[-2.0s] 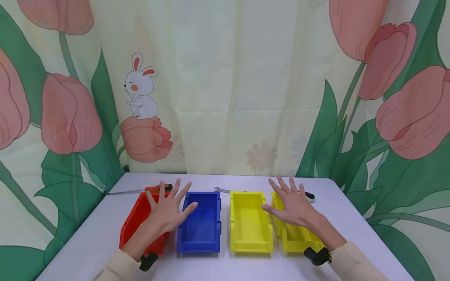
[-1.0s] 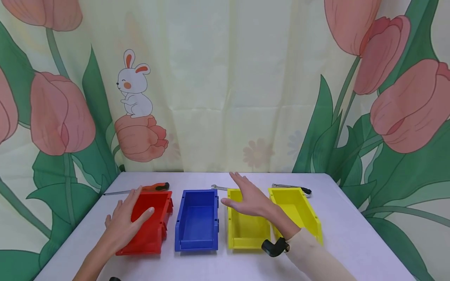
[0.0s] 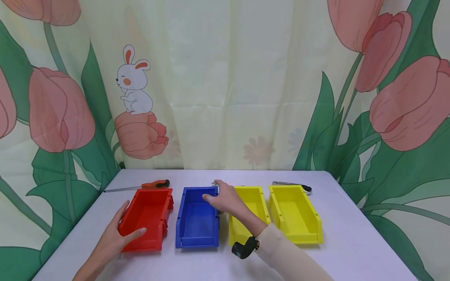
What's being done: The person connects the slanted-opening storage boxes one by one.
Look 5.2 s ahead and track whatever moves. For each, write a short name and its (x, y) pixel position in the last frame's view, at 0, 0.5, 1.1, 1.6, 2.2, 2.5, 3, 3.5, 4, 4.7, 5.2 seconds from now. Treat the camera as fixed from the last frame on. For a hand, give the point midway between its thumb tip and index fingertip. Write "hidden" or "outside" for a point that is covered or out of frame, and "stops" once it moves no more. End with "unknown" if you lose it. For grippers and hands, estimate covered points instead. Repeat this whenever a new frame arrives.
blue storage bin: (198, 217) (198, 217) (198, 217) (198, 215) (194, 207) (193, 204) (191, 205) (192, 206) (194, 209) stops
left hand: (138, 215) (139, 221) (139, 222) (141, 222) (147, 220) stops

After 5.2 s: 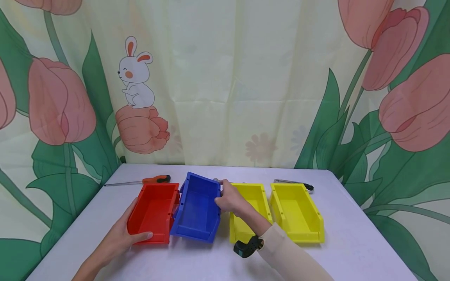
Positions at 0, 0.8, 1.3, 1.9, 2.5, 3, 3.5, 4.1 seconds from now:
right hand: (219, 193) (218, 193) (216, 191) (215, 189) (211, 187) (209, 193) (207, 194) (206, 179)

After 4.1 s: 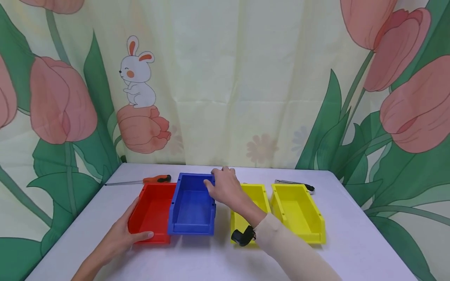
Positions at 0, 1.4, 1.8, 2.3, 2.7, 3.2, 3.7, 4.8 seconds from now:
blue storage bin: (193, 204) (192, 204) (193, 205) (193, 206) (193, 206) (192, 207) (193, 207) (194, 213)
right hand: (207, 179) (177, 187) (177, 188) (177, 190) (177, 190) (178, 191) (178, 191) (179, 198)

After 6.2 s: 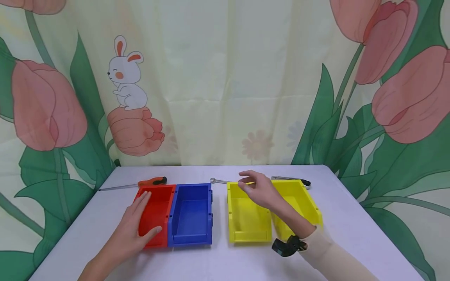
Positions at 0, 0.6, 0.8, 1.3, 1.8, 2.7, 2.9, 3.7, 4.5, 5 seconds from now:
yellow storage bin: (249, 212) (249, 212) (249, 212) (249, 211) (241, 202) (234, 201) stops
left hand: (158, 213) (181, 221) (181, 221) unknown
right hand: (239, 181) (261, 196) (262, 197) (263, 196) (257, 186) (250, 184) (250, 184) (247, 185) (228, 179) (216, 187)

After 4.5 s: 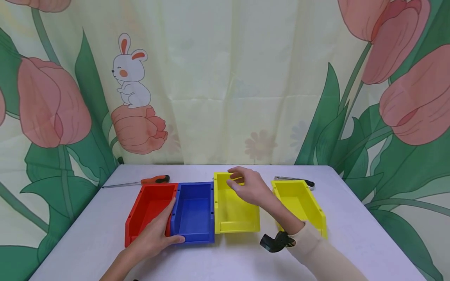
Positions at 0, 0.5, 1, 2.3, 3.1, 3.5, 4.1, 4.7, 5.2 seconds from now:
yellow storage bin: (236, 203) (235, 203) (236, 204) (235, 207) (235, 211) stops
left hand: (182, 219) (182, 219) (182, 219) (182, 218) (182, 219) (182, 219) (185, 218) (207, 213) (220, 217)
right hand: (230, 179) (219, 187) (217, 188) (216, 192) (217, 197) (217, 198) (223, 197) (259, 190) (306, 186)

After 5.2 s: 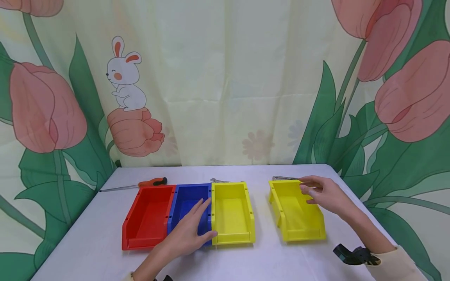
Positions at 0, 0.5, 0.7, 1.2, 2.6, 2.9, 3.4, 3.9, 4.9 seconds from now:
yellow storage bin: (297, 211) (297, 211) (297, 211) (297, 210) (286, 202) (280, 199) (276, 198) stops
right hand: (303, 186) (316, 194) (313, 198) (312, 200) (303, 191) (297, 189) (292, 189) (292, 189) (290, 186)

